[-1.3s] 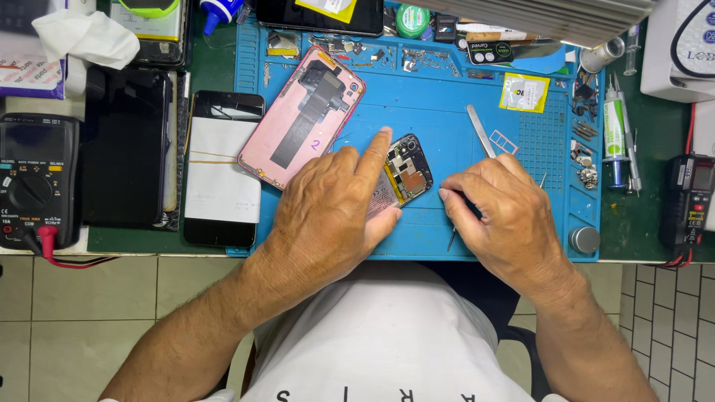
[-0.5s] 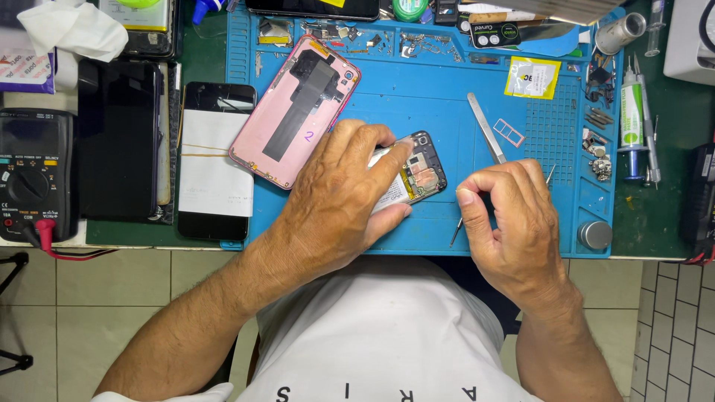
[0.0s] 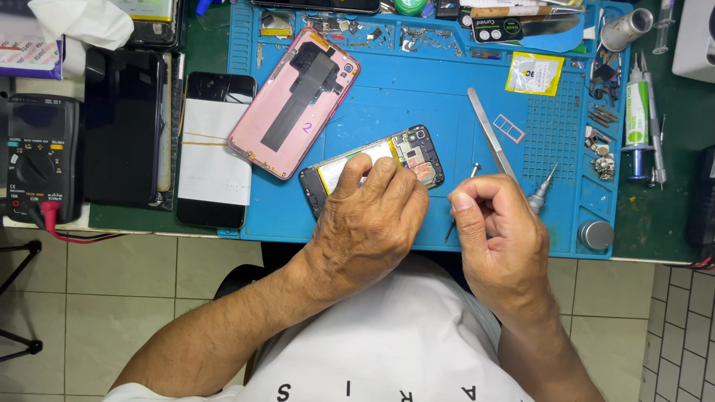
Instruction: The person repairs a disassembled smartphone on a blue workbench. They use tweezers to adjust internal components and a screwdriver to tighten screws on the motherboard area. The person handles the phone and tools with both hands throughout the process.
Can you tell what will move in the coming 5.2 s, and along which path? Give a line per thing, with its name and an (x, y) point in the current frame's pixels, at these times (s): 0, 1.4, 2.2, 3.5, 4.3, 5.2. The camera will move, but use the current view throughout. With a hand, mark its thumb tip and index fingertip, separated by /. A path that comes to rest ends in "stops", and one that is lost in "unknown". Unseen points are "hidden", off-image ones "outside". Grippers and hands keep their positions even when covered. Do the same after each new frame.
opened smartphone with exposed battery and motherboard: (372, 171) (362, 169) (356, 173) stops
left hand: (411, 184)/(409, 201) (392, 203)/(374, 194) (381, 192)/(373, 208) (403, 190)/(392, 202) (392, 197)/(380, 211) (395, 202)/(378, 213)
right hand: (465, 196)/(460, 200) (436, 174)/(434, 170) (410, 175)/(411, 173) (447, 159)/(445, 166) (417, 193)/(414, 201) (420, 196)/(417, 200)

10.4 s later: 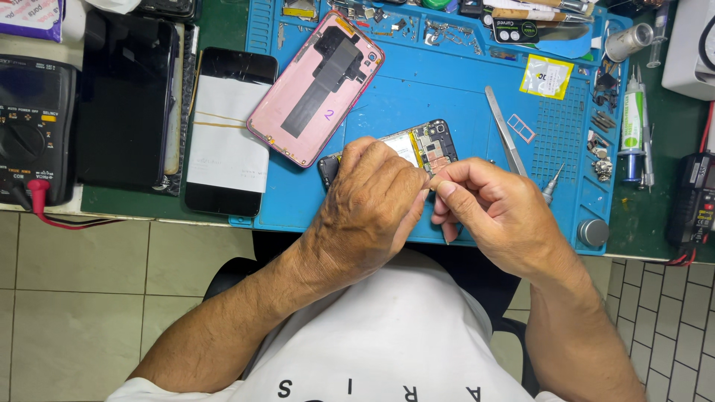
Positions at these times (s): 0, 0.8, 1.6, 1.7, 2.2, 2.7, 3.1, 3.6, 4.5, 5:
right hand: (441, 188)/(433, 194) (440, 190)/(438, 200) (440, 187)/(438, 195) (440, 187)/(438, 193) (436, 193)/(436, 201) (443, 193)/(432, 191) (481, 170)/(472, 167) (455, 182)/(451, 199) (446, 181)/(443, 196) (443, 178)/(440, 193)

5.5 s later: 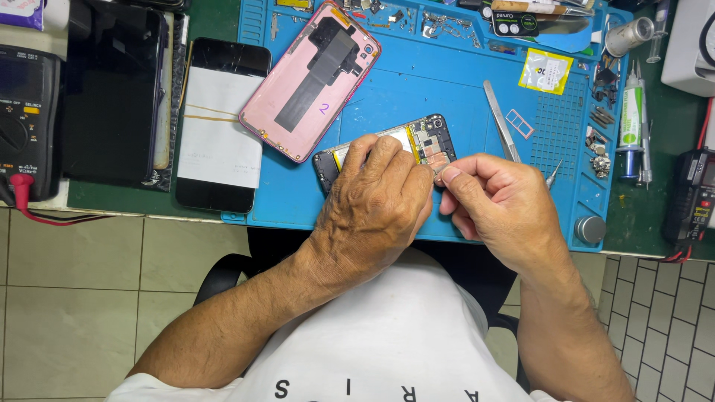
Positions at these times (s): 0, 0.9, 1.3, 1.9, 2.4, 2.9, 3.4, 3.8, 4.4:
left hand: (422, 172)/(414, 190) (446, 162)/(430, 183) (435, 177)/(436, 177) (441, 167)/(433, 185) (439, 167)/(433, 185) (443, 169)/(432, 187) (432, 180)/(432, 187) (433, 178)/(431, 189) (436, 170)/(431, 188)
right hand: (447, 170)/(441, 189) (445, 171)/(451, 174) stops

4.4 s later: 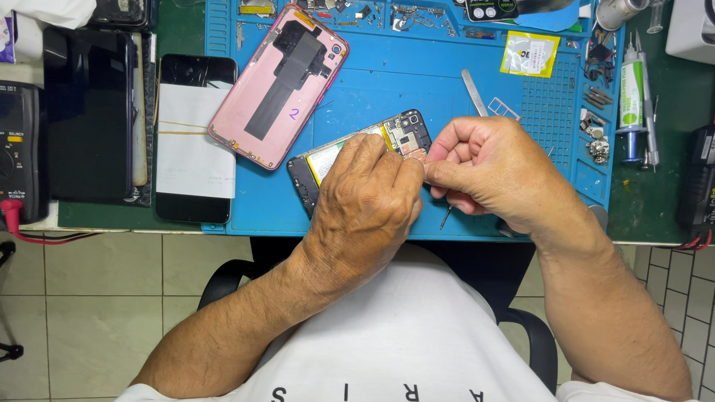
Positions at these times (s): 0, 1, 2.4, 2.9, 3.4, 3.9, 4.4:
left hand: (406, 168)/(403, 186) (407, 160)/(405, 191) (385, 173)/(398, 178) (406, 191)/(408, 174) (408, 198)/(411, 177) (425, 223)/(411, 173) (417, 225)/(408, 185)

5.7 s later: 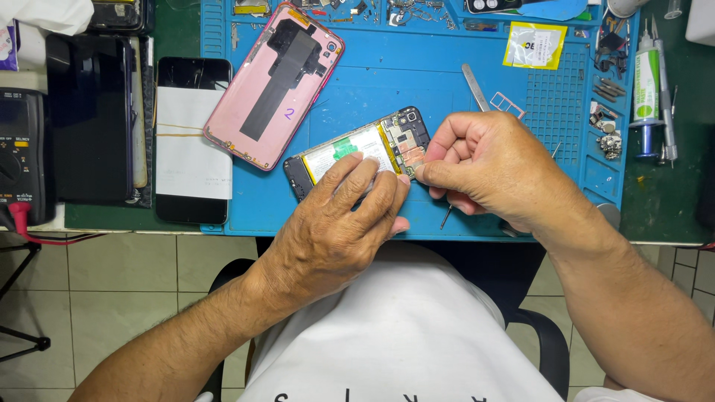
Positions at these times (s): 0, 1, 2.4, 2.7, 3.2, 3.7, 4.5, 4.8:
metal tweezers: (479, 98) (479, 98) (479, 98) (479, 98) (479, 98) (479, 98) (479, 98) (496, 121)
left hand: (413, 217)/(408, 180) (385, 184)/(402, 170) (394, 198)/(394, 176) (381, 191)/(378, 171) (373, 184)/(372, 165) (373, 188)/(370, 171) (429, 200)/(412, 210) (400, 183)/(401, 181)
right hand: (413, 168)/(430, 171) (411, 172)/(430, 172) (478, 146)/(494, 150) (525, 147)/(534, 149) (523, 150)/(525, 142) (429, 176)/(420, 165) (586, 132)/(579, 122) (511, 148)/(516, 140)

